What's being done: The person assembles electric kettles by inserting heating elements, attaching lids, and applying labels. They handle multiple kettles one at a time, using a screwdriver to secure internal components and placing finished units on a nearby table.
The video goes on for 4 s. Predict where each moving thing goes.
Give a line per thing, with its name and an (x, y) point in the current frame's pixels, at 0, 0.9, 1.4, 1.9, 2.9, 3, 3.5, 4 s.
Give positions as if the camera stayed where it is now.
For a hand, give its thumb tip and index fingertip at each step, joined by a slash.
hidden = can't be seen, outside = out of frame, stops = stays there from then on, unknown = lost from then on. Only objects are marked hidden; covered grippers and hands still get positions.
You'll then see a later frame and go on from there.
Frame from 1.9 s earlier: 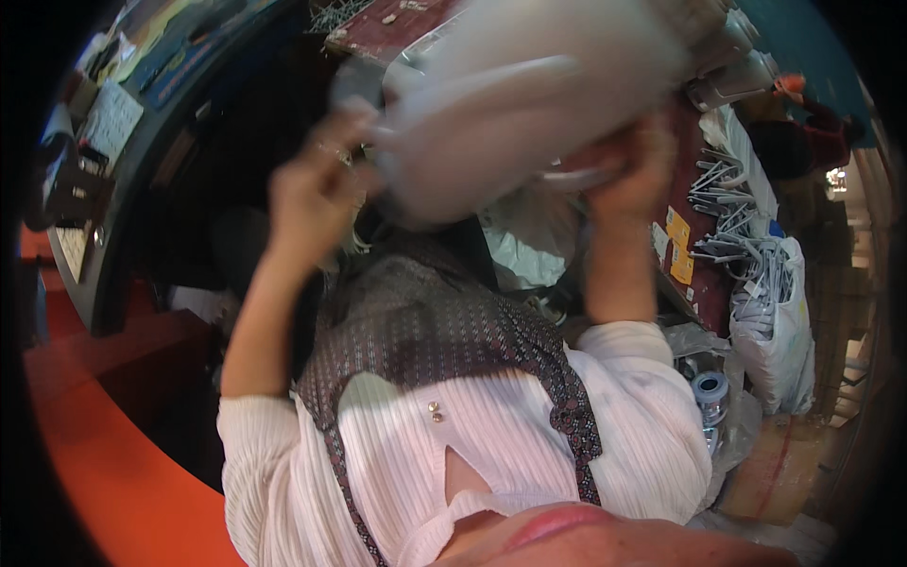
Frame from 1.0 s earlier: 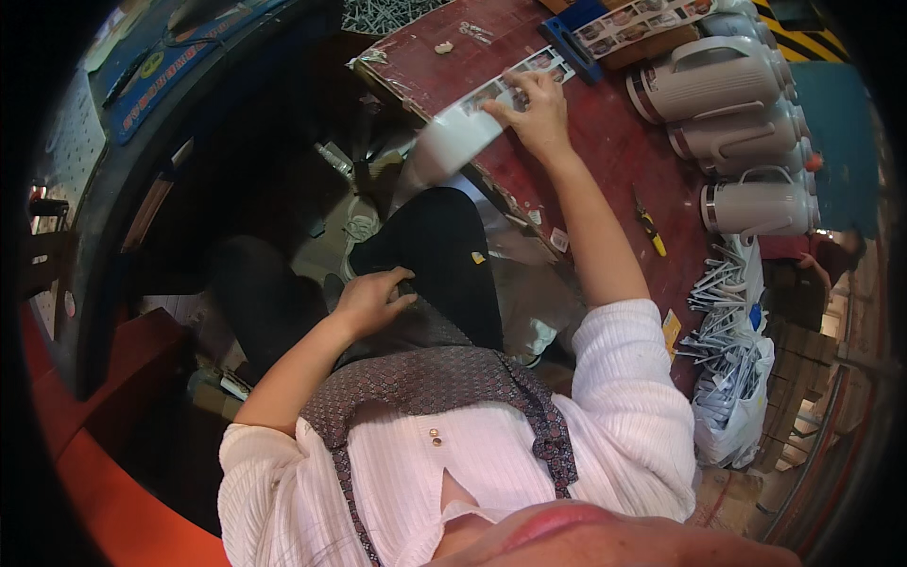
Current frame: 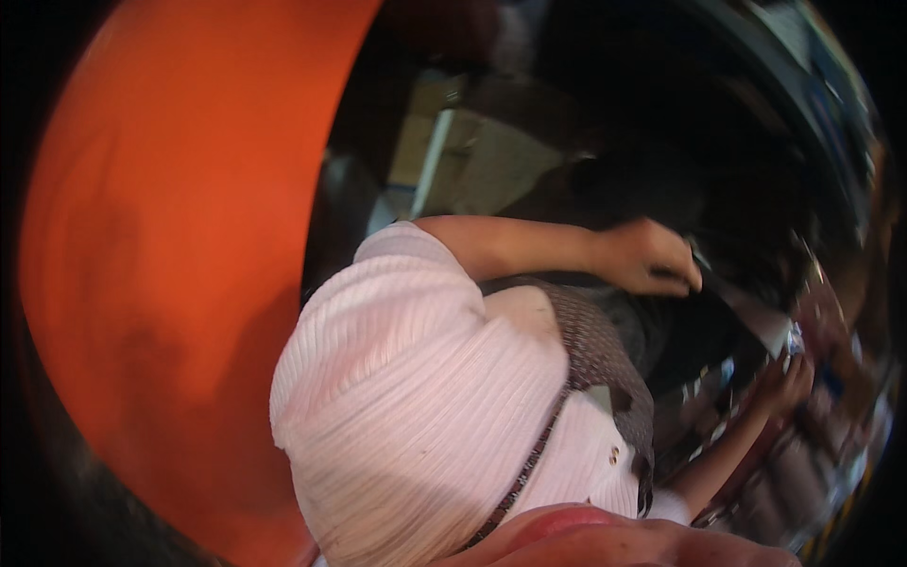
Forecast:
grey thermos jug: hidden hidden (468, 133) (712, 315) (743, 351) (741, 352) (735, 350) (716, 393)
printed sticker label: hidden hidden hidden hidden (793, 327) (792, 328) (789, 329) (777, 365)
left hand: (671, 283)/(685, 277) (397, 162)/(386, 150) (486, 106)/(483, 93) (609, 379)/(614, 380) (815, 319)/(800, 311) (800, 334)/(800, 313) (798, 322)/(798, 317) (781, 370)/(799, 366)
right hand: (789, 349)/(798, 349) (704, 354)/(709, 347) (709, 340)/(723, 332) (735, 324)/(762, 327) (792, 349)/(796, 344) (791, 351)/(795, 346) (788, 347)/(792, 348) (781, 380)/(788, 378)

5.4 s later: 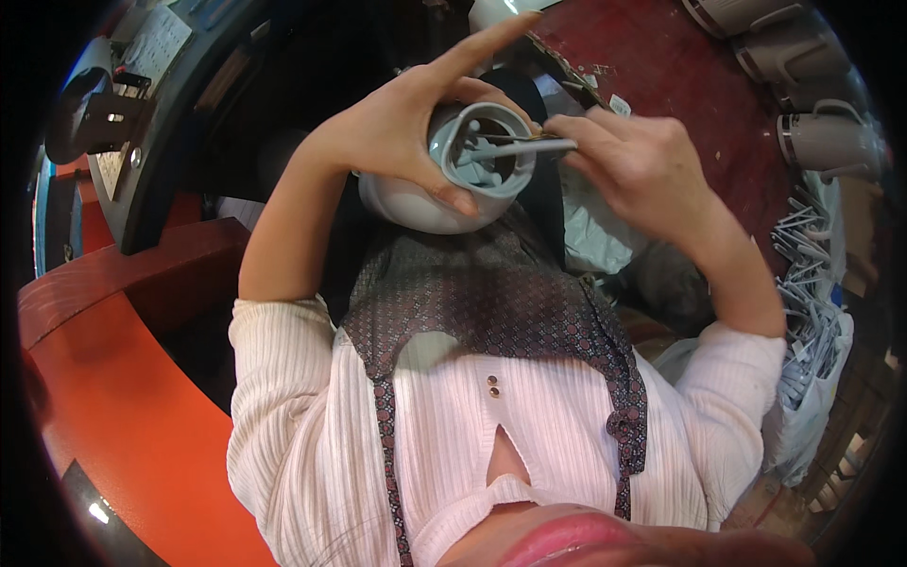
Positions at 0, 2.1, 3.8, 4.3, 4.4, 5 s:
grey thermos jug: (439, 173) hidden (509, 247) (533, 257) (533, 260) (488, 237)
right hand: (563, 155)/(546, 119) (557, 206)/(559, 204) (524, 259)/(510, 250) (563, 264)/(548, 249) (558, 269)/(542, 251) (545, 284)/(536, 241)

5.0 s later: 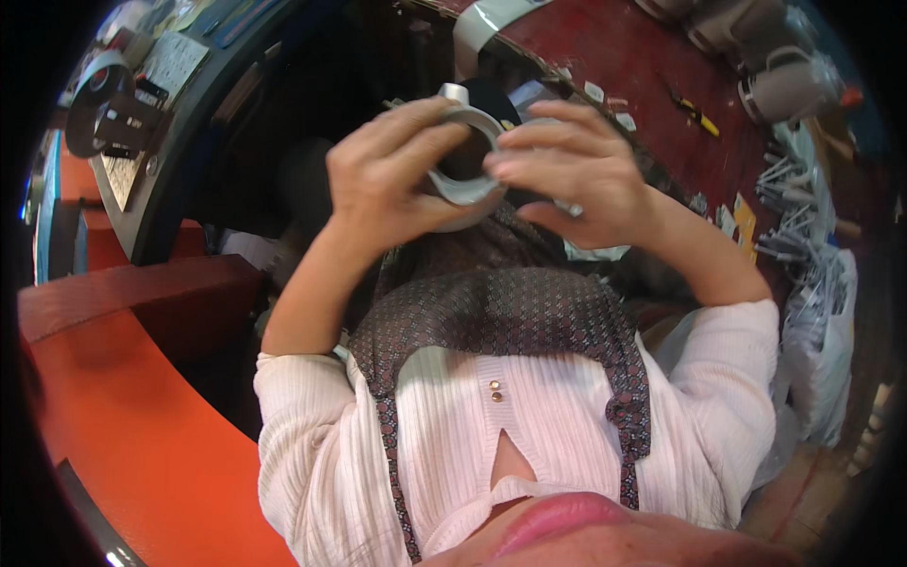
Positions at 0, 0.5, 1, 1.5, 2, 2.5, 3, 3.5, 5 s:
grey thermos jug: (456, 163) outside (115, 61) (97, 101) stops
grey thermos jug: (96, 103) (96, 103) (59, 218) (65, 251) (319, 149) (446, 143) (414, 143) (405, 158) (380, 100)
left hand: (464, 177)/(444, 138) (114, 150)/(105, 153) (90, 226)/(86, 215) (116, 236)/(114, 226) (162, 174)/(185, 148) (300, 26)/(342, 21) (279, 66)/(313, 56) (261, 110)/(289, 102) (237, 118)/(273, 97)
right hand: (522, 212)/(497, 148) (457, 3)/outside (137, 45)/(129, 32) unknown

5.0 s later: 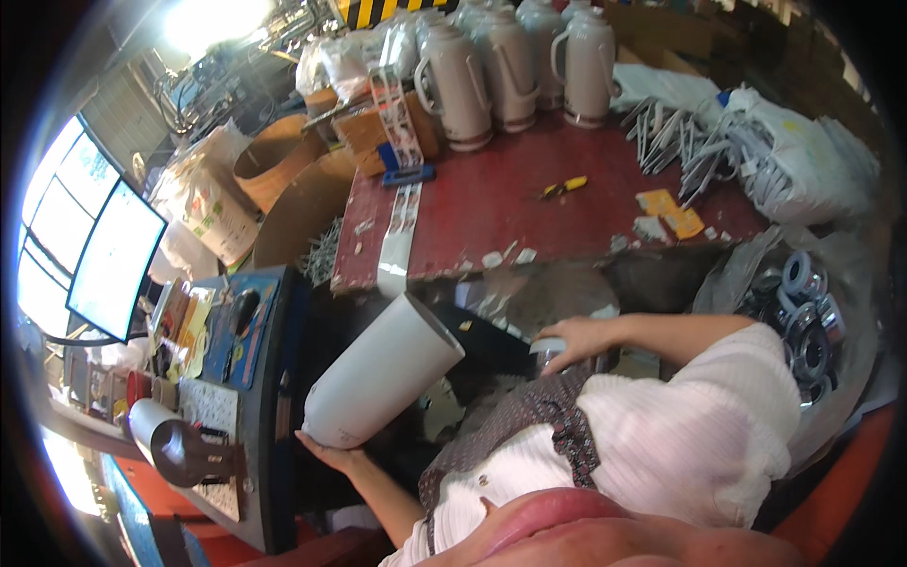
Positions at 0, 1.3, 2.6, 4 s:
grey thermos jug: (380, 373) (402, 358) (433, 334) (386, 322)
chrome and grey base ring: (550, 354) (602, 177) (527, 238) (450, 263)
left hand: (294, 434)/(308, 409) (313, 408)/(328, 388) (333, 380)/(355, 359) (289, 402)/(300, 374)
right hand: (548, 374)/(539, 343) (587, 208)/(583, 169) (530, 257)/(536, 207) (474, 215)/(427, 191)

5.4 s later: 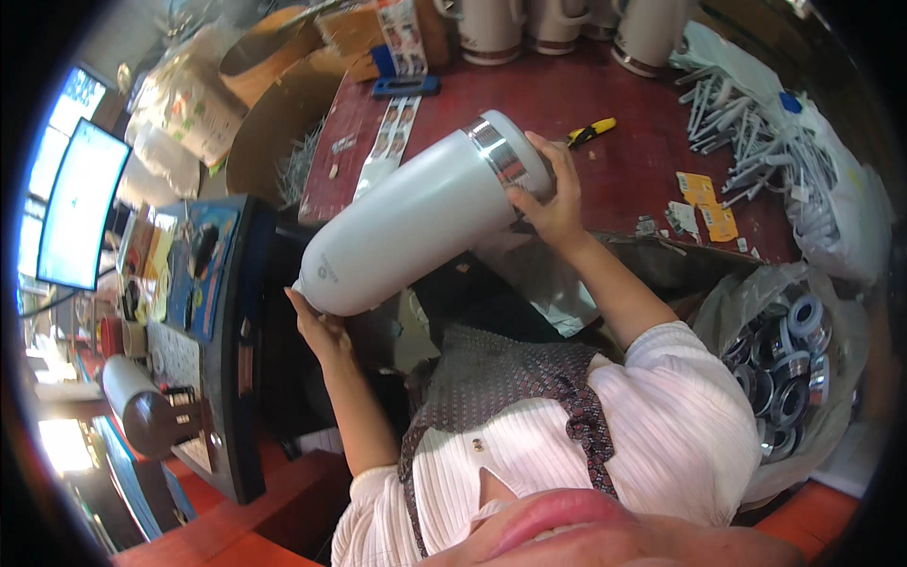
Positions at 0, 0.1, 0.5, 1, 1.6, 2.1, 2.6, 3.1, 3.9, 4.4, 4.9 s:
grey thermos jug: (414, 220) (422, 211) (420, 214) (415, 228) (375, 284) (349, 308) (364, 281) (336, 309) (391, 384) (368, 337) (377, 335)
printed sticker label: hidden hidden hidden (505, 236) (427, 297) (445, 289) (455, 285) (467, 280) hidden hidden hidden
chrome and grey base ring: (509, 156) (530, 153) (505, 170) (520, 176) (450, 237) (435, 216) (480, 207) (449, 237) (489, 326) (465, 329) (450, 342)
left hand: (287, 294)/(310, 278) (301, 289)/(321, 277) (307, 271)/(332, 269) (281, 300)/(293, 274) (284, 337)/(300, 310) (263, 383)/(266, 352) (245, 365)/(238, 334) (223, 379)/(221, 343) (320, 490)/(297, 454) (264, 331)/(274, 353) (342, 352)/(323, 340)
right hand: (505, 193)/(528, 140) (521, 166)/(537, 131) (501, 214)/(525, 161) (526, 164)/(538, 122) (457, 307)/(473, 227) (435, 256)/(445, 173) (469, 214)/(472, 163) (468, 275)/(465, 194) (452, 283)/(455, 290) (795, 166)/(807, 170) (795, 178)/(805, 180)

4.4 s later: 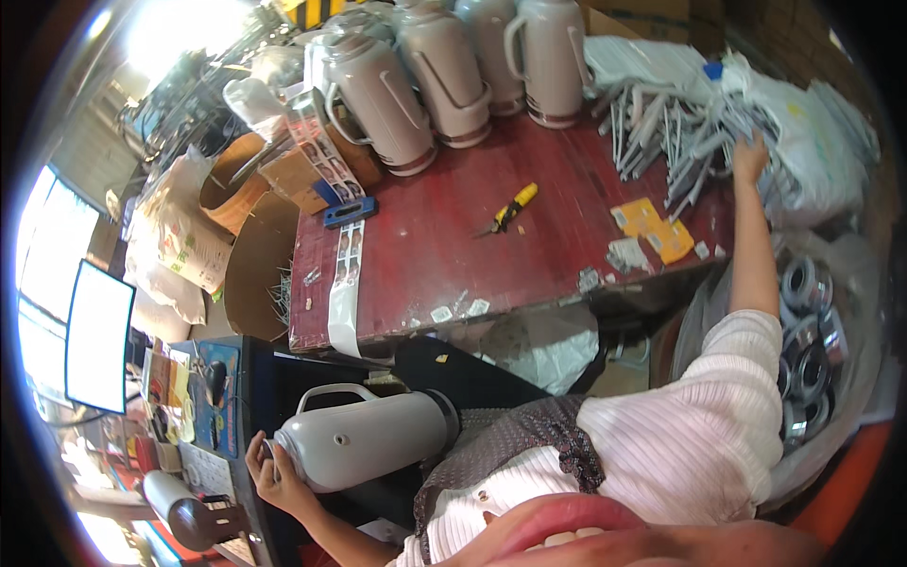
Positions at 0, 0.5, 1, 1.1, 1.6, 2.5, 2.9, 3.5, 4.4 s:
grey thermos jug: (361, 441) (365, 439) (361, 420) (351, 427) (366, 443) (365, 446) (363, 476) (390, 451) (329, 442)
chrome and grey base ring: (444, 420) (428, 435) (411, 457) (408, 461) (425, 446) hidden hidden hidden hidden
grey U-shaped carry handle: hidden hidden (468, 269) (457, 361) (494, 361) (428, 361) (361, 391) (324, 457) (269, 474)
left hand: (274, 446)/(287, 462) (338, 456)/(321, 449) (335, 399)/(319, 387) (320, 403)/(300, 389) (313, 425)/(303, 420) (334, 436)/(324, 445) (382, 483)/(355, 498) (343, 456)/(314, 452) (267, 472)/(235, 460)
right hand: (735, 138)/(748, 133) (741, 148)/(753, 144) (497, 279)/(485, 252) (477, 363)/(473, 351) (494, 355)/(498, 354) (465, 338)/(476, 359) (340, 379)/(375, 410) (351, 398)/(352, 411) (385, 457)/(385, 434)

